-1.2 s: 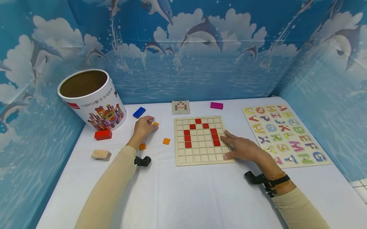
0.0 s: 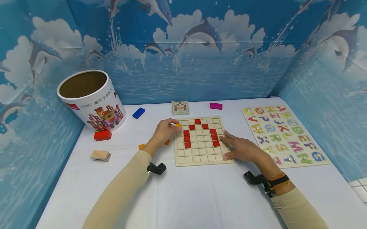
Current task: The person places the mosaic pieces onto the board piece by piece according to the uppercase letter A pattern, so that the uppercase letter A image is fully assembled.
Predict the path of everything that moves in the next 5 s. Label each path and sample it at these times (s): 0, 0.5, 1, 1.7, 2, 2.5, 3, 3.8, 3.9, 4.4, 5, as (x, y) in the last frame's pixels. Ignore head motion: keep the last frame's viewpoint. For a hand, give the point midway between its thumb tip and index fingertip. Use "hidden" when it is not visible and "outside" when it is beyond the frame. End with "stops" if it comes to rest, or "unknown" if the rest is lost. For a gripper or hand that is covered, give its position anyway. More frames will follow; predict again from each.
orange square mosaic tile: (178, 126) (206, 135) stops
orange square mosaic tile: (167, 142) (167, 142) (167, 142) (167, 142) (167, 142) (167, 142) (166, 142) (190, 135) (194, 135) (200, 137) (201, 138)
left hand: (186, 126) (212, 136) (213, 138) (158, 123) (152, 135) (172, 139) (172, 143) (196, 135) (200, 135) (205, 138) (203, 131)

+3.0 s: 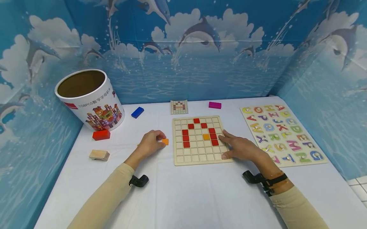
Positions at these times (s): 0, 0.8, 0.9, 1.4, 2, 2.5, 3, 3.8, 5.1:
orange square mosaic tile: (165, 141) (189, 134) (192, 135) (199, 137) stops
orange square mosaic tile: (141, 147) (141, 147) (141, 147) (141, 147) (141, 147) (141, 147) (141, 146) (142, 147) (190, 134)
left hand: (171, 142) (195, 135) (199, 135) (204, 137) (202, 130) (150, 121) (145, 142) (147, 146) (196, 134)

